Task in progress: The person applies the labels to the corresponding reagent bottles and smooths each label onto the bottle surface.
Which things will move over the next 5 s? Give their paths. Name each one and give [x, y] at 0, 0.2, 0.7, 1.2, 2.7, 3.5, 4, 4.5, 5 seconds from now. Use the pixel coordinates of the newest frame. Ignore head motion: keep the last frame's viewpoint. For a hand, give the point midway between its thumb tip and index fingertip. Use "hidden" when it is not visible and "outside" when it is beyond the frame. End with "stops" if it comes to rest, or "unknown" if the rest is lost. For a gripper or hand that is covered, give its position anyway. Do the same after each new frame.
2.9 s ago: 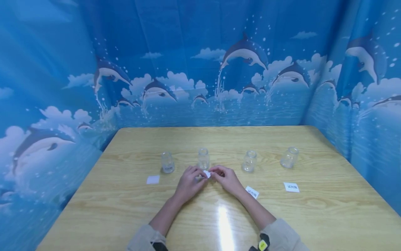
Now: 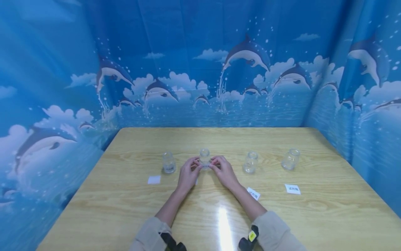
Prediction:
left hand: [200, 166] [200, 165] [200, 164] [199, 160] [199, 161] [199, 161] [199, 161] [199, 162] [195, 157]
right hand: [210, 166] [210, 165] [210, 165] [209, 162] [209, 163] [205, 163] [209, 163] [209, 164] [215, 155]

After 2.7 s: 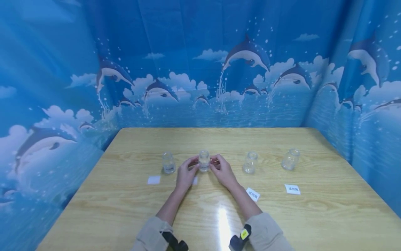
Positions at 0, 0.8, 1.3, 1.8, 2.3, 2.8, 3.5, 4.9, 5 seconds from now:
small clear glass bottle: [251, 163] [251, 163] [251, 163] [251, 163] [251, 163] [251, 163] [251, 163] [240, 162] [240, 162]
left hand: [199, 161] [198, 161] [199, 161] [198, 162] [195, 157] [226, 158] [247, 161] [238, 173] [244, 180]
right hand: [209, 163] [205, 163] [209, 163] [209, 164] [215, 155] [258, 149] [255, 163] [249, 171] [250, 177]

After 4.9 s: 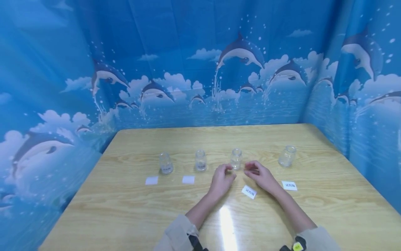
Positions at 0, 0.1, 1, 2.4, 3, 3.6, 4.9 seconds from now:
white printed label: [249, 192] [249, 192] [243, 185] [239, 183] stops
left hand: [234, 172] [240, 178] [239, 185] [237, 181] [236, 178] [237, 180] [239, 182]
right hand: [245, 169] [246, 175] [245, 184] [242, 180] [244, 176] [243, 176] [239, 181]

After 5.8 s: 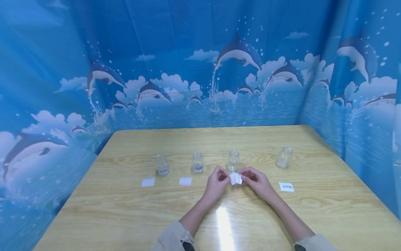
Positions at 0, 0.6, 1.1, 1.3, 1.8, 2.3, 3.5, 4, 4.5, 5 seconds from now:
white printed label: [238, 178] [239, 176] [245, 171] [244, 171] [243, 172] [242, 172] [242, 174] [241, 171] stops
pale label backing paper: [233, 178] [231, 176] [234, 178] [238, 187] stops
left hand: [229, 177] [228, 174] [229, 176] [234, 183] [235, 187] [236, 185] [240, 178] [236, 172] stops
right hand: [241, 176] [243, 173] [249, 170] [249, 169] [247, 170] [246, 171] [245, 172] stops

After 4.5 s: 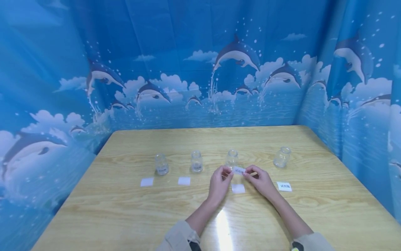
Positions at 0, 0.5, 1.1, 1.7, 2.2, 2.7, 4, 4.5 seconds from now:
white printed label: [239, 170] [237, 171] [234, 168] stops
left hand: [232, 172] [232, 172] [229, 169] [229, 168] [228, 166] [226, 161] stops
right hand: [243, 174] [242, 173] [238, 170] [238, 168] [237, 167] [237, 163] [236, 165] [233, 165]

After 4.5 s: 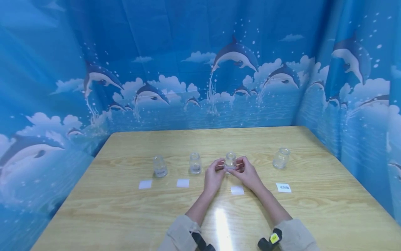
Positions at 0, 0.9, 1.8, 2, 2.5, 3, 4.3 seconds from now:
small clear glass bottle: [281, 158] [281, 158] [281, 158] [281, 158] [281, 158] [281, 158] [273, 161]
left hand: [225, 165] [224, 165] [224, 163] [223, 164] [227, 154] [263, 150] [269, 161]
right hand: [232, 166] [235, 167] [235, 166] [236, 165] [257, 153] [297, 155] [277, 160]

